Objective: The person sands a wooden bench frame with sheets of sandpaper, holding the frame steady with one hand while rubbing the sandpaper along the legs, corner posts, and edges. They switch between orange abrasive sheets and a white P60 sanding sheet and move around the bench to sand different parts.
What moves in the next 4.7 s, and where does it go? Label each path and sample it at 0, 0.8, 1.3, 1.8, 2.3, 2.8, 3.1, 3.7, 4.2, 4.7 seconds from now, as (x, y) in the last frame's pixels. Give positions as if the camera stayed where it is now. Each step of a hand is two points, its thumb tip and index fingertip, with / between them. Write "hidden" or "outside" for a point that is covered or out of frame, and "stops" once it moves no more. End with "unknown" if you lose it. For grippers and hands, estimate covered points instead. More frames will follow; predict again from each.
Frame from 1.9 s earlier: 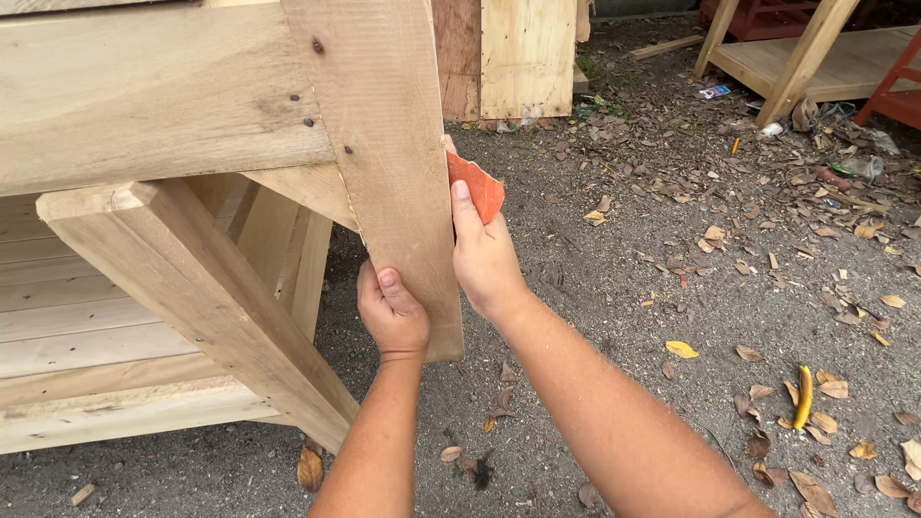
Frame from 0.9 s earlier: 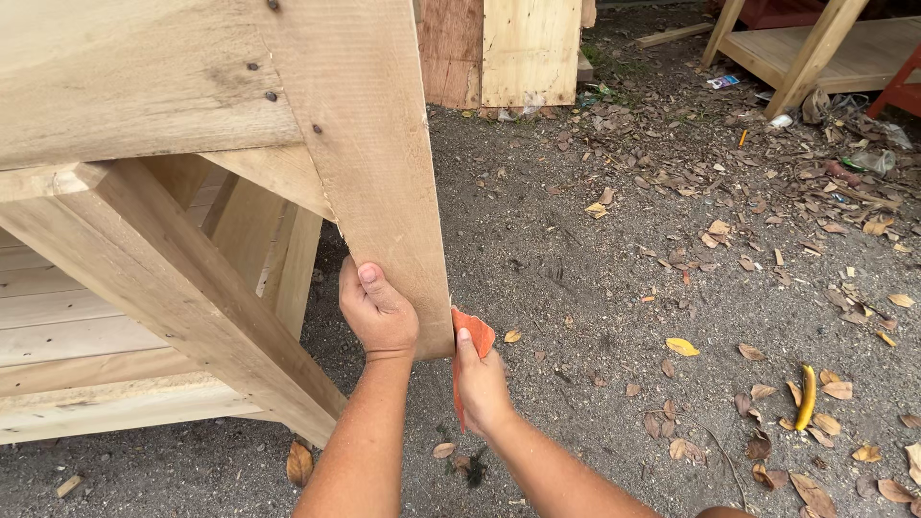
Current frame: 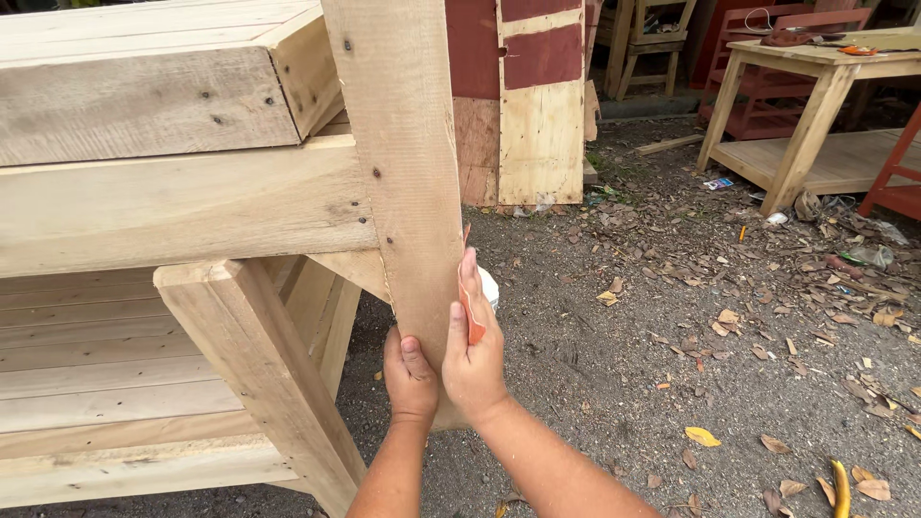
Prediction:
orange sandpaper sheet with white P60 backing: (479, 299) (455, 339) (438, 219) (450, 229) (450, 253) (447, 295) (442, 234) (443, 280) (435, 246) (429, 181)
left hand: (411, 335)/(417, 323) (415, 335)/(419, 329) (412, 332)/(416, 319) (421, 327)/(416, 316) (418, 328)/(416, 317) (420, 327)/(420, 318) (419, 325)/(420, 315) (447, 308)/(384, 279) (431, 246)/(414, 208) (433, 179)/(430, 137)
right hand: (453, 297)/(465, 248) (463, 308)/(479, 283) (456, 157)/(484, 143) (491, 169)/(486, 154) (481, 203)/(492, 178) (479, 242)/(485, 213) (476, 184)/(481, 157) (465, 265)/(487, 255) (441, 261)/(478, 217) (440, 182)/(462, 150)

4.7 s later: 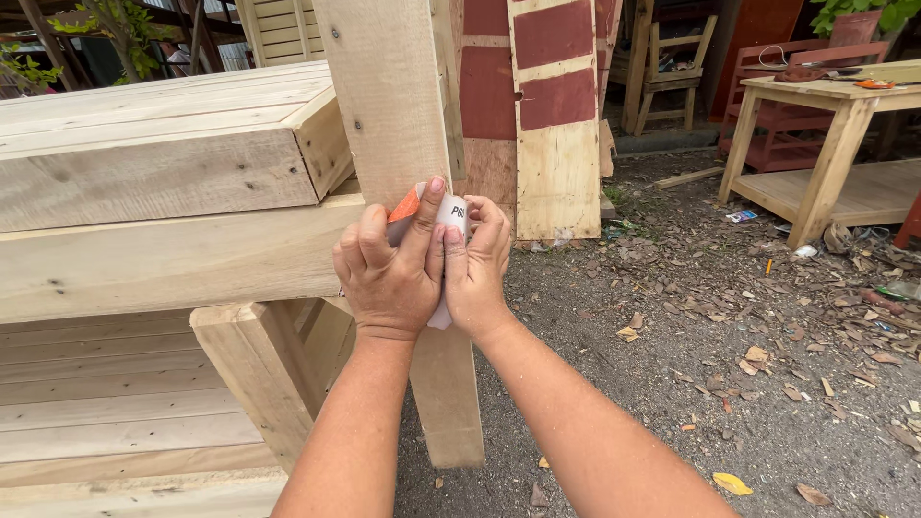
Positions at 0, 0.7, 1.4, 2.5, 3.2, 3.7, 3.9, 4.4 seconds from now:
orange sandpaper sheet with white P60 backing: (436, 230) (440, 277) (449, 283) (447, 278) (409, 207) (388, 184) (376, 179) (379, 321)
left hand: (439, 228)/(435, 191) (444, 213)/(419, 227) (451, 187)/(440, 218) (452, 195)/(433, 226) (396, 136)/(376, 165) (468, 217)/(388, 159) (453, 192)/(400, 124) (409, 347)/(394, 305)
right hand: (446, 230)/(467, 200) (397, 338)/(449, 296) (398, 343)/(456, 295) (404, 344)/(456, 299) (402, 338)/(468, 287) (408, 331)/(464, 285) (409, 336)/(468, 287) (423, 326)/(471, 286)

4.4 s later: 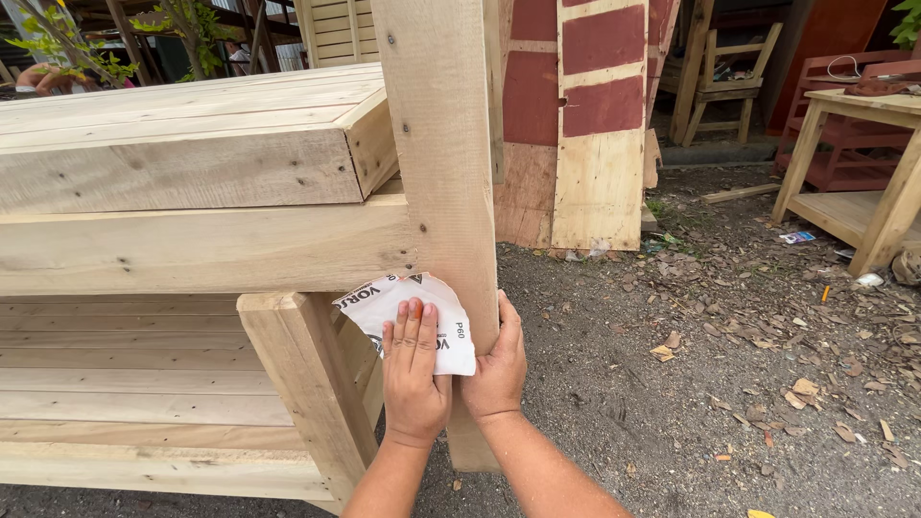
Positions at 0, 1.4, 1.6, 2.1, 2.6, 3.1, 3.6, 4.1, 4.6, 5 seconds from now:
orange sandpaper sheet with white P60 backing: (410, 319) (429, 362) (421, 306) (445, 418) (443, 404) (443, 400) (426, 379) (423, 373) (430, 375) (426, 345)
left hand: (438, 348)/(426, 304) (462, 377)/(452, 336) (464, 320)/(450, 275) (455, 425)/(445, 394) (442, 411)/(464, 416) (446, 411)/(470, 410) (444, 397)/(459, 393) (450, 388)/(448, 379) (461, 389)/(459, 379) (438, 366)/(465, 364)
right hand: (453, 328)/(504, 292) (486, 323)/(493, 293) (489, 321)/(491, 296) (491, 322)/(498, 297) (461, 359)/(498, 326) (462, 361)/(500, 328) (467, 360)/(504, 324) (469, 365)/(503, 325) (470, 365)/(505, 321) (467, 367)/(506, 317)

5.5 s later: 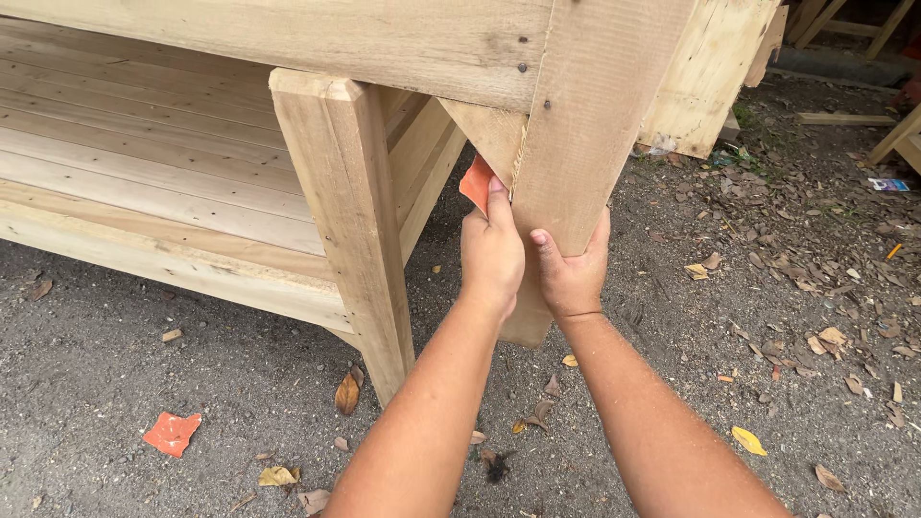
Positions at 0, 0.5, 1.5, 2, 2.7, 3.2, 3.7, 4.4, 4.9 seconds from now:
orange sandpaper sheet with white P60 backing: (478, 184) (480, 211) (494, 268) (503, 198) (479, 311) (478, 284) (474, 300) (564, 166) (515, 101)
left hand: (492, 203)/(523, 219) (491, 211)/(522, 218) (515, 263)/(508, 228) (518, 263)/(509, 224) (488, 310)/(495, 305) (479, 292)/(494, 292) (479, 313)/(493, 314) (569, 217)/(604, 181) (508, 158)/(537, 114)
right hand: (530, 231)/(582, 192) (527, 231)/(570, 198) (541, 225)/(569, 200) (544, 225)/(573, 198) (545, 226)/(581, 195) (552, 228)/(587, 193) (552, 227)/(586, 193) (636, 324)/(650, 310) (598, 285)/(594, 270)

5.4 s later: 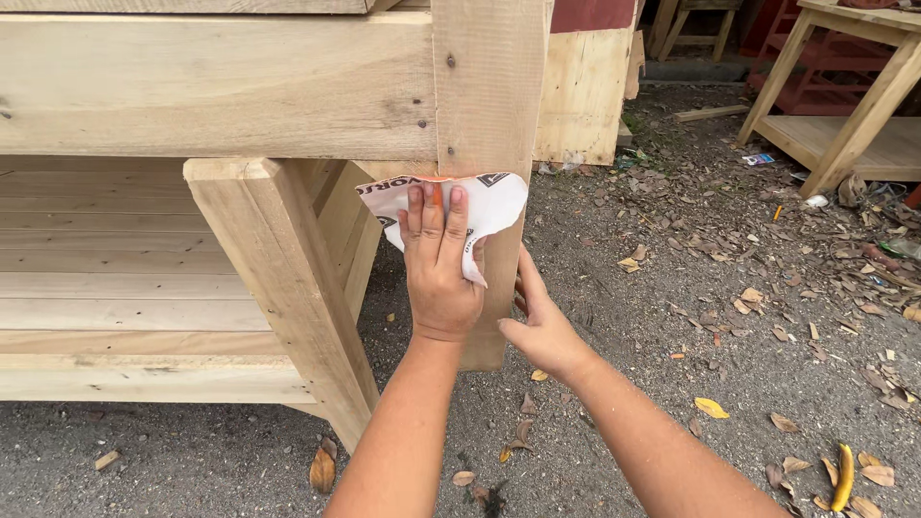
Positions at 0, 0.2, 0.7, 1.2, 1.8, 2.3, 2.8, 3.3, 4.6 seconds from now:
orange sandpaper sheet with white P60 backing: (446, 213) (460, 298) (467, 370) (462, 371) (466, 381) (497, 380) (478, 264) (453, 171) (470, 335)
left hand: (471, 262)/(457, 218) (472, 298)/(467, 256) (461, 382)/(488, 355) (448, 376)/(486, 354) (457, 393)/(497, 372) (484, 393)/(518, 369) (484, 298)/(512, 263) (472, 225)/(492, 180) (472, 357)/(504, 325)
right hand: (500, 317)/(515, 237) (483, 308)/(517, 229) (556, 390)/(574, 341) (559, 413)/(581, 373) (566, 418)/(596, 386) (556, 420)/(582, 386) (536, 400)/(559, 365) (527, 399)/(552, 364) (533, 407)/(551, 371)

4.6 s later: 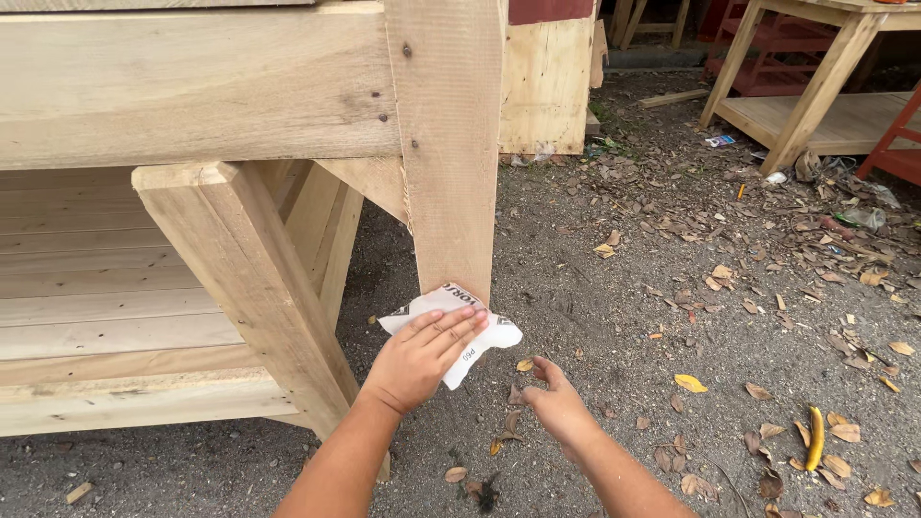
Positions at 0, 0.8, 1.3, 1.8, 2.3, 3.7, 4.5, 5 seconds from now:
orange sandpaper sheet with white P60 backing: (452, 329) (456, 367) (456, 202) (403, 331) (429, 303) (340, 193) (386, 228) (355, 172)
left hand: (455, 352)/(485, 317) (452, 378)/(483, 350) (459, 239)/(485, 201) (414, 348)/(421, 345) (422, 299)/(446, 301) (315, 180)/(344, 147) (412, 217)/(389, 177) (419, 209)/(408, 167)
right hand: (520, 396)/(536, 359) (534, 396)/(542, 358) (526, 369)/(530, 337) (478, 295)/(498, 262) (494, 265)/(505, 232) (474, 277)/(491, 245) (469, 266)/(470, 244) (463, 280)/(482, 245)

